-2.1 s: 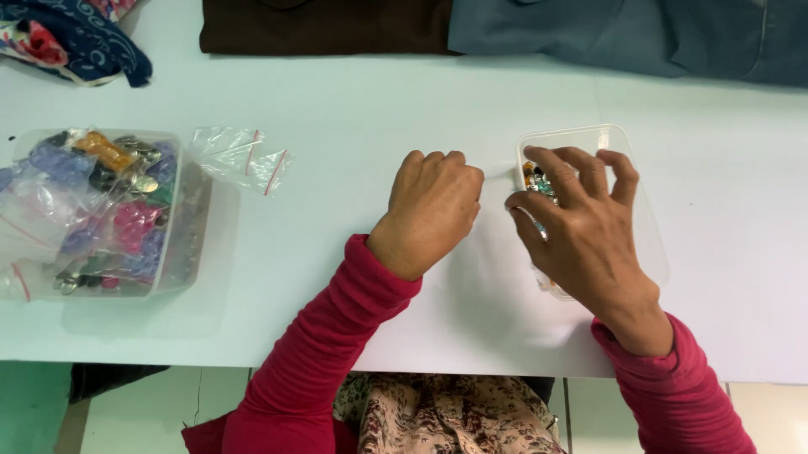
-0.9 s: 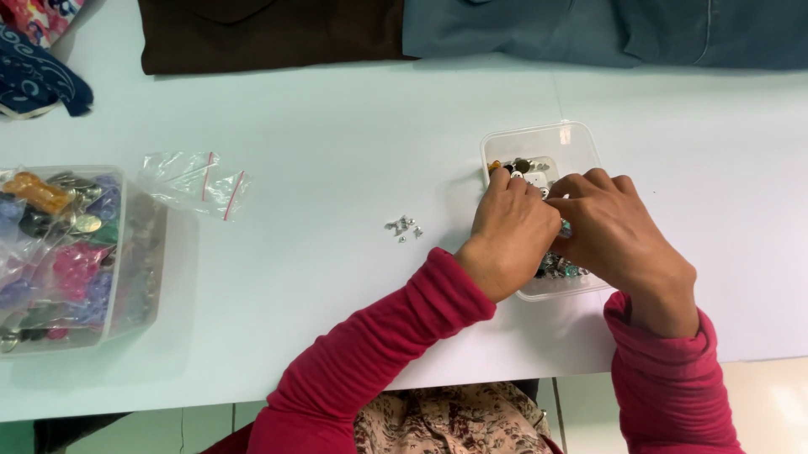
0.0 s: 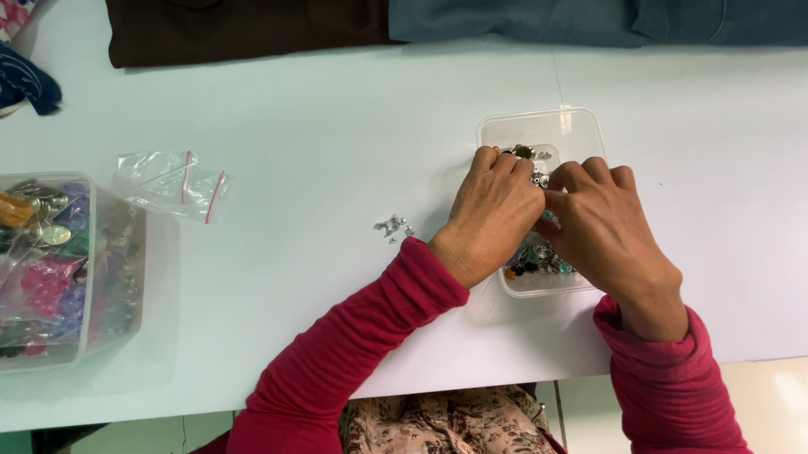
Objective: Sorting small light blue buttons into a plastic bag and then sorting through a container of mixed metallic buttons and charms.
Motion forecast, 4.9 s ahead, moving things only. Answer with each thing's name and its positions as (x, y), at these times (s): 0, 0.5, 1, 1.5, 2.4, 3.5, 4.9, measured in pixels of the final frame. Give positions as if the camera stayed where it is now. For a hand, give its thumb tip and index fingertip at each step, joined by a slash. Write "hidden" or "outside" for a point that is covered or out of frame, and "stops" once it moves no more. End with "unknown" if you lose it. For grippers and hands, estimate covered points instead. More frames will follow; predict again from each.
left hand: (509, 206)/(517, 218) (503, 202)/(513, 219) (509, 202)/(517, 217) (509, 199)/(514, 210) (477, 186)/(491, 206) (482, 199)/(496, 218) (518, 189)/(524, 200)
right hand: (538, 220)/(544, 218) (545, 213)/(550, 218) (544, 214)/(542, 205) (536, 223)/(538, 220) (517, 206)/(516, 193) (532, 212)/(531, 199) (544, 203)/(553, 211)

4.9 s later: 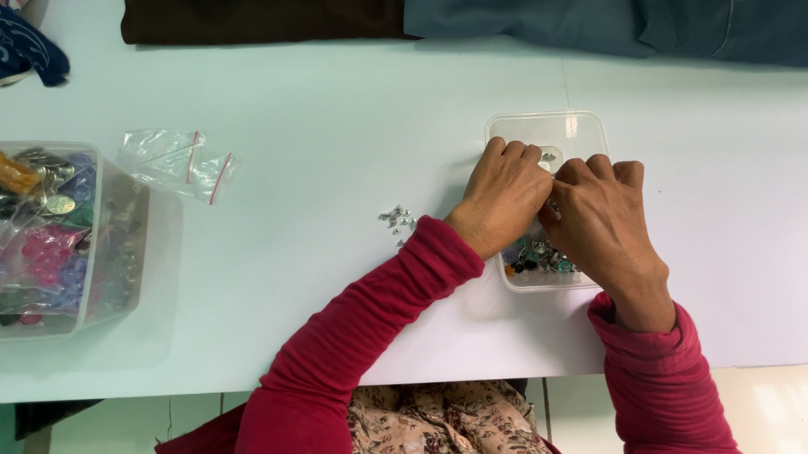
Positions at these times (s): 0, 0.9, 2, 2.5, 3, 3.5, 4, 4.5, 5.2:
left hand: (522, 189)/(528, 200) (532, 183)/(526, 178) (435, 199)/(434, 209) (395, 169)/(403, 189) (520, 177)/(537, 185) (514, 184)/(518, 182) (514, 184)/(516, 185) (518, 158)/(518, 167) (529, 170)/(527, 175)
right hand: (548, 202)/(556, 211) (552, 195)/(551, 191) (471, 222)/(463, 214) (435, 213)/(427, 211) (560, 171)/(561, 167) (544, 199)/(546, 193) (544, 202)/(548, 200) (556, 168)/(555, 166) (545, 172)/(546, 170)

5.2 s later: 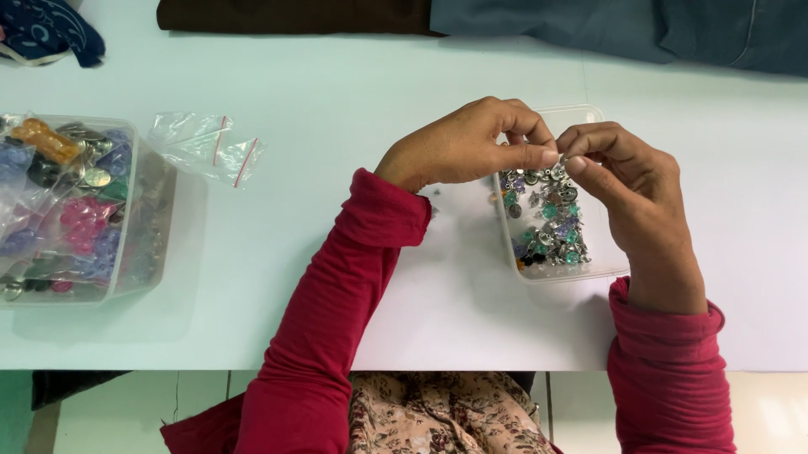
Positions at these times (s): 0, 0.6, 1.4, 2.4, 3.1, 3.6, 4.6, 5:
small silver stud: (562, 159) (449, 209) hidden hidden hidden hidden hidden hidden
left hand: (555, 160)/(551, 167) (422, 193)/(406, 184) (532, 181)/(544, 186) (531, 183)/(530, 179) (529, 183)/(528, 179) (524, 158)/(516, 171) (463, 150)/(480, 166) (530, 179)/(534, 193)
right hand: (569, 163)/(570, 162) (455, 207)/(456, 204) (568, 177)/(575, 169) (561, 196)/(565, 184) (556, 198)/(557, 186) (544, 169)/(548, 162) (509, 172)/(511, 165) (552, 199)/(560, 197)

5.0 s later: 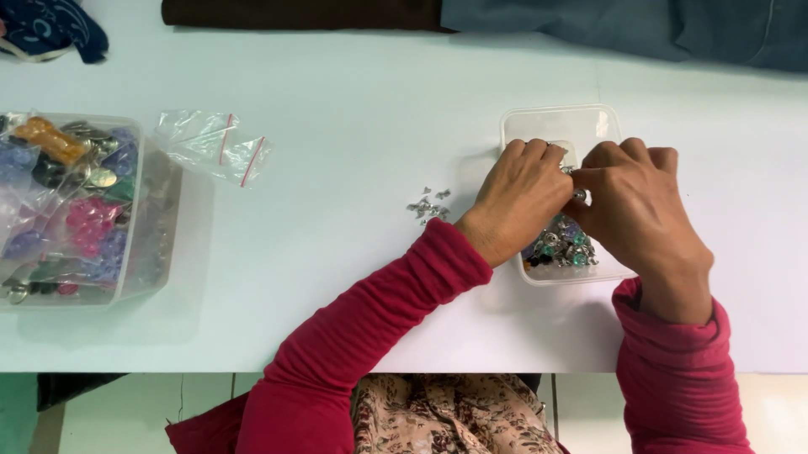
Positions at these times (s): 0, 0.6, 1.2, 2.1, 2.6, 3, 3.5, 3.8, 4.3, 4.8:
pile of small silver studs: (428, 207) (428, 207) (428, 207) (428, 207) (428, 207) (431, 208) (437, 210) (446, 205) (437, 203) (429, 202)
left hand: (541, 184)/(546, 198) (536, 188)/(539, 201) (534, 178)/(537, 194) (460, 170)/(460, 183) (416, 227)/(416, 191) (422, 222)/(420, 190) (457, 248)/(437, 185) (442, 214)/(441, 197) (462, 178)/(468, 165) (537, 186)/(542, 192)
right hand: (564, 204)/(572, 202) (570, 196)/(584, 212) (568, 187)/(574, 198) (493, 180)/(495, 174) (494, 198)/(501, 194) (495, 199)/(494, 201) (501, 195)/(501, 188) (481, 198)/(482, 197) (552, 159)/(552, 157) (577, 178)/(570, 184)

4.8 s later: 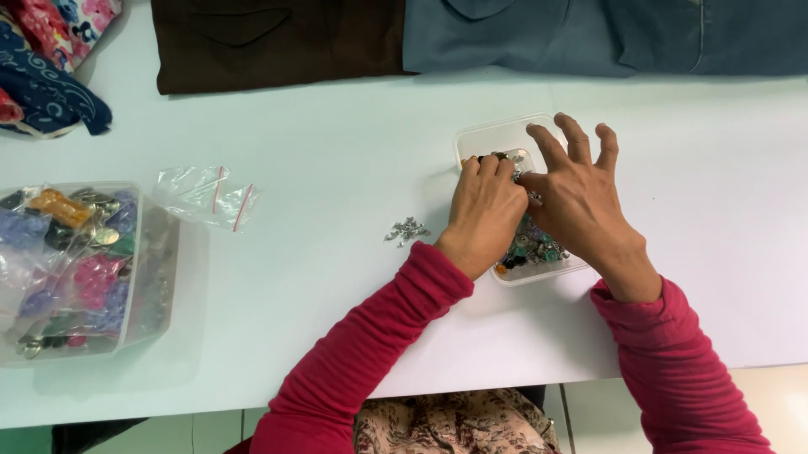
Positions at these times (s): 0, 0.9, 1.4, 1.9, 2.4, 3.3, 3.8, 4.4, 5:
left hand: (504, 205)/(510, 211) (494, 190)/(502, 203) (462, 196)/(460, 204) (400, 207)/(415, 200) (479, 182)/(495, 196) (511, 200)/(510, 202) (506, 185)/(509, 200) (462, 187)/(463, 194) (400, 207)/(435, 194)
right hand: (539, 195)/(534, 200) (525, 190)/(532, 195) (481, 198)/(484, 196) (420, 212)/(422, 209) (517, 194)/(523, 189) (515, 217)/(522, 202) (525, 204)/(529, 195) (492, 175)/(489, 175) (447, 208)/(445, 211)

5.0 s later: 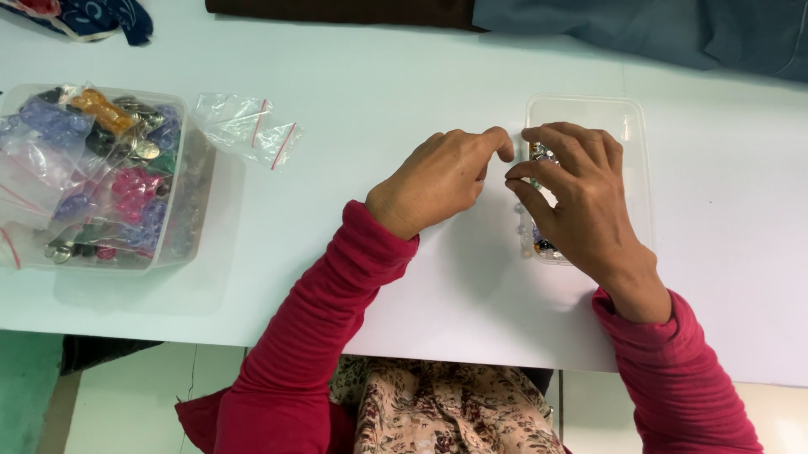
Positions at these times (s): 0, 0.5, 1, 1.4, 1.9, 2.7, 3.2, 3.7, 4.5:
left hand: (463, 169)/(502, 160) (470, 164)/(496, 151) (547, 215)/(557, 236) (544, 177)/(553, 193) (549, 175)/(553, 195) (585, 166)/(566, 164) (574, 160)/(564, 154) (556, 172)/(550, 169) (556, 167)/(545, 172)
right hand: (515, 176)/(514, 178) (531, 164)/(534, 160) (604, 226)/(627, 239) (617, 175)/(590, 173) (589, 186)/(592, 191) (603, 161)/(594, 160) (597, 158)/(597, 154) (578, 177)/(578, 176) (578, 169)/(581, 166)

